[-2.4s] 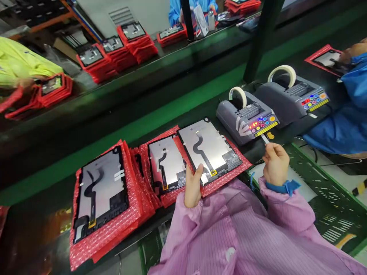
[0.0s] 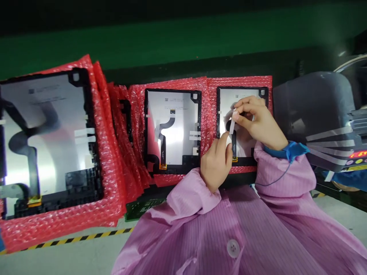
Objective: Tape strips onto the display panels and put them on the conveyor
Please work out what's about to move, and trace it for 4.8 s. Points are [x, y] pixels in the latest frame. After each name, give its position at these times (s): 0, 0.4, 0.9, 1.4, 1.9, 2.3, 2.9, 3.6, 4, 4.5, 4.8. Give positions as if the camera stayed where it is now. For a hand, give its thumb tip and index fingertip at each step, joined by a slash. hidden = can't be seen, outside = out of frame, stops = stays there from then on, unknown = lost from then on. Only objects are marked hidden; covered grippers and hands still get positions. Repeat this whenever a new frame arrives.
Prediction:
long white tape strip: [232, 128] [229, 129] [230, 130] [229, 130] [227, 129] [225, 124] stops
short white tape strip: hidden hidden hidden hidden hidden hidden outside hidden [251, 110] [246, 108] [245, 108]
left hand: [229, 144]/[230, 134] [231, 144]/[228, 135] [233, 145]/[229, 137] [234, 147]/[233, 136] [231, 148]/[234, 137] [230, 150]/[233, 137] [241, 137]/[235, 119] [233, 138]/[240, 124] [232, 137]/[242, 119] [232, 136]/[241, 120] [234, 135]/[243, 121]
right hand: [231, 115]/[234, 119] [229, 119]/[229, 122] [230, 119]/[231, 123] [230, 117]/[230, 121] [229, 119]/[228, 121] [246, 114]/[246, 108] outside outside [250, 108]/[248, 113] [247, 110]/[243, 115] [247, 110]/[243, 115]

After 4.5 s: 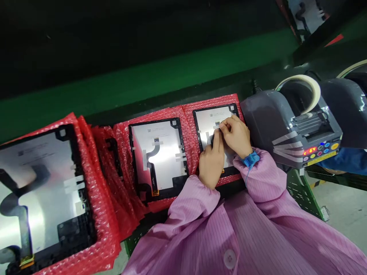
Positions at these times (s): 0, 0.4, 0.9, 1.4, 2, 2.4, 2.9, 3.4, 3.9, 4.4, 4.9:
display panel on red bubble wrap: [218, 141] [218, 141] [218, 141] [224, 144] [184, 142] [177, 162] [163, 156] [167, 160] [173, 152] stops
display panel on red bubble wrap: [307, 17] [307, 17] [307, 17] [307, 17] [307, 17] [307, 17] [307, 17] [307, 17] [307, 17] [246, 30] [229, 34]
short white tape strip: [217, 127] [217, 127] [155, 143] stops
left hand: [214, 150]/[220, 134] [215, 149]/[221, 134] [213, 150]/[219, 136] [207, 171]/[211, 156] [131, 216]/[162, 183] [156, 192]/[142, 166] [135, 188]/[138, 171] unknown
right hand: [222, 125]/[220, 129] [222, 125]/[221, 129] [236, 135]/[237, 130] [240, 159]/[241, 147] [216, 207]/[214, 165] [188, 178]/[195, 153] [115, 197]/[108, 172] [173, 157]/[174, 160] [216, 60]/[227, 50] [238, 50]/[237, 52] [210, 51]/[216, 49]

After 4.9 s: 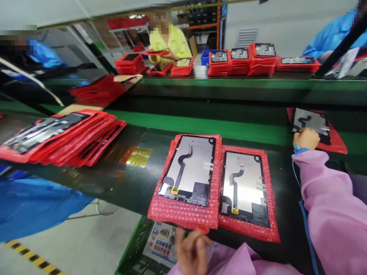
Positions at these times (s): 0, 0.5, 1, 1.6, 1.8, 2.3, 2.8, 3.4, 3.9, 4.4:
display panel on red bubble wrap: [311, 126] [297, 146] [308, 170] [304, 193] [300, 193] [286, 192] stops
long white tape strip: hidden hidden outside outside outside outside outside [287, 196] [290, 189] [297, 201]
left hand: [201, 230]/[203, 213] [269, 203]/[263, 192] [286, 166]/[278, 165] [289, 183]/[283, 176] [287, 185]/[280, 175] [292, 210]/[292, 195] [290, 219]/[287, 201] [290, 216]/[287, 204] [298, 216]/[293, 202] [297, 204]/[299, 211]
right hand: [298, 132]/[300, 131] [279, 153]/[279, 153] [309, 199]/[312, 200] [351, 229]/[339, 217] [345, 227]/[336, 215] outside outside [294, 188]/[292, 192] [299, 184]/[293, 186] [306, 198]/[304, 186]

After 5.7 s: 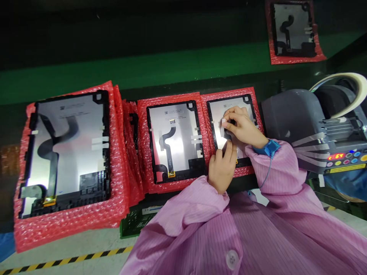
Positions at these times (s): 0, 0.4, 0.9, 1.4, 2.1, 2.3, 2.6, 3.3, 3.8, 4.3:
short white tape strip: hidden hidden hidden hidden hidden hidden hidden outside [260, 143] [234, 118]
left hand: [229, 156]/[235, 145] [229, 156]/[234, 146] [227, 155]/[233, 145] [229, 157]/[232, 145] [229, 157]/[232, 146] [228, 156]/[232, 145] [230, 156]/[232, 145] [239, 147]/[231, 138] [236, 138]/[232, 124] [234, 137]/[231, 123]
right hand: [223, 123]/[223, 126] [223, 127]/[224, 129] [222, 127]/[221, 129] [224, 121]/[225, 124] [222, 127]/[223, 129] [222, 127]/[222, 129] [225, 119]/[226, 111] outside [266, 141]/[265, 146] [237, 117]/[233, 121]

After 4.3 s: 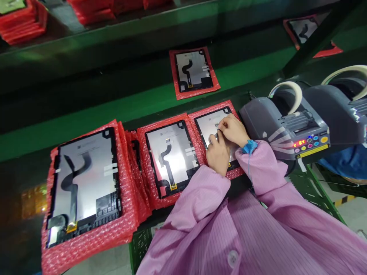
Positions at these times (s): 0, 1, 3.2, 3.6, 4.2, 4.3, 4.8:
display panel on red bubble wrap: [218, 139] [225, 143] [174, 156] stops
display panel on red bubble wrap: [193, 71] [193, 71] [219, 135] [225, 138] stops
short white tape strip: [218, 128] [169, 141] stops
long white tape strip: hidden [304, 166] [304, 166] [304, 166] [245, 168] [233, 168] [216, 143]
left hand: [223, 143]/[218, 132] [213, 165]/[215, 151] [190, 161]/[200, 151] [217, 161]/[205, 146] [234, 168]/[226, 154] [234, 168]/[226, 153] [235, 164]/[224, 153]
right hand: [221, 126]/[219, 129] [235, 140]/[238, 133] [237, 144]/[236, 128] [255, 163]/[256, 155] [301, 184]/[291, 185] [244, 160]/[239, 163] [215, 133]/[217, 138]

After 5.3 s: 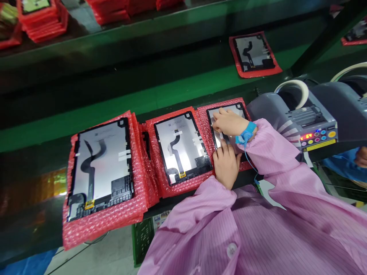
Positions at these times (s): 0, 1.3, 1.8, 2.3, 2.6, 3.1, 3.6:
short white tape strip: hidden outside outside [228, 119] stops
left hand: [239, 153]/[228, 145] [238, 139]/[230, 127] [239, 138]/[229, 126] [238, 136]/[227, 125] [238, 135]/[227, 126] [237, 135]/[227, 126] [232, 132]/[227, 123]
right hand: [219, 126]/[219, 131] outside/[366, 155] outside [229, 120]/[229, 125] [230, 120]/[228, 124] stops

